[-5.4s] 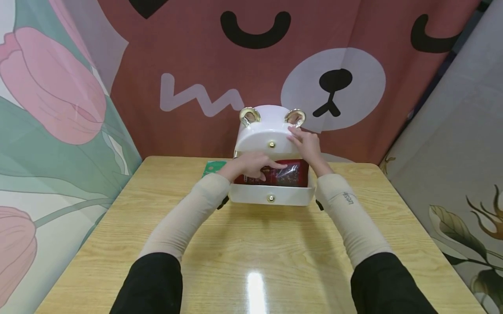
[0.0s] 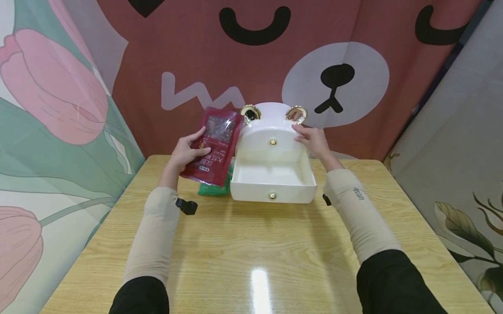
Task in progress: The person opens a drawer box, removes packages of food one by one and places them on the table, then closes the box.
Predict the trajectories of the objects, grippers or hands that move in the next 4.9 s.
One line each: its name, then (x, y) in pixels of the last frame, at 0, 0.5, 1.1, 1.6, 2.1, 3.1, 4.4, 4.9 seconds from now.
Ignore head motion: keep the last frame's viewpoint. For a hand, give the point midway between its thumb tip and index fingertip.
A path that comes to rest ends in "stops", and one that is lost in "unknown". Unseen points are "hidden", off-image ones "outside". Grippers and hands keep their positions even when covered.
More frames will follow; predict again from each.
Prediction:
dark red food packet: (214, 147) (207, 148) (200, 154) (196, 158) (192, 160) (189, 163) (188, 170) (186, 175)
left hand: (210, 136) (202, 139) (196, 145) (191, 149) (186, 151) (184, 157) (181, 164) (181, 168)

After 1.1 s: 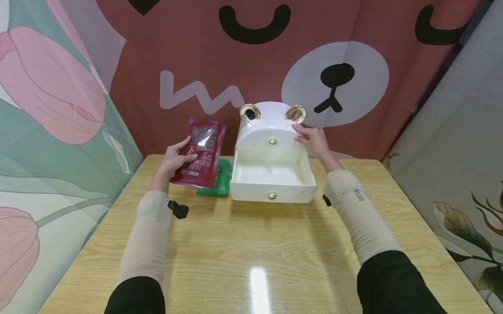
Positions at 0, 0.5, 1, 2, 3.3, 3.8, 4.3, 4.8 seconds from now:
dark red food packet: (199, 154) (195, 157) (191, 160) (188, 163) (187, 170) (185, 175) (185, 179) (184, 180)
left hand: (195, 145) (190, 148) (185, 151) (182, 157) (180, 164) (179, 168) (178, 173) (176, 177)

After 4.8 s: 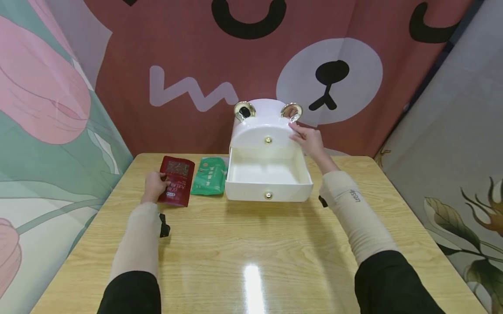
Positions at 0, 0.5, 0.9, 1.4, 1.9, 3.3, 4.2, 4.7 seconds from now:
left hand: (168, 178) (169, 178) (168, 179) (170, 182) (170, 180) (198, 174) (214, 188) (225, 196)

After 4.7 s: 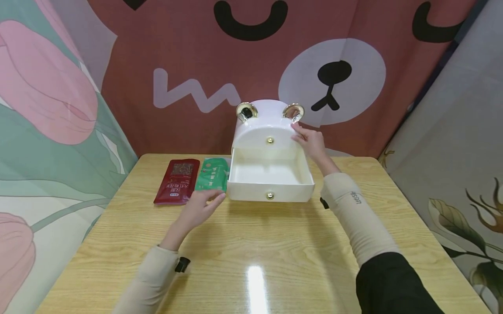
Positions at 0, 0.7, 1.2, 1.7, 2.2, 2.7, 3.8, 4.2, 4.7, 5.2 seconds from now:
left hand: (227, 196) (244, 201) (252, 201) (264, 200) (269, 198) (274, 197) (274, 194) stops

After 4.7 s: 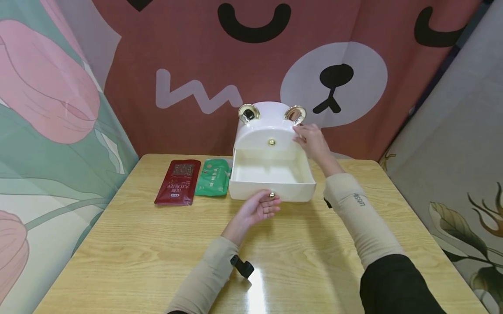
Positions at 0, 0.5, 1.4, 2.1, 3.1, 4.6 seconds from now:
white drawer with gold knob: (272, 183) (272, 183) (273, 176) (272, 170) (271, 165) (270, 162)
left hand: (276, 194) (276, 194) (278, 186) (277, 177) (276, 169) (276, 162)

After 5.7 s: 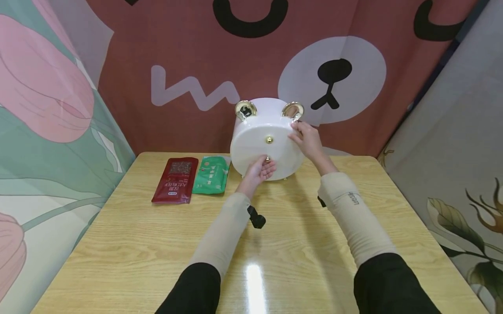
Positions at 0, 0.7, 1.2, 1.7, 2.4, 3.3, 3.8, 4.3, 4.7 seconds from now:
left hand: (272, 158) (272, 158) (271, 159) (271, 165) (271, 173) stops

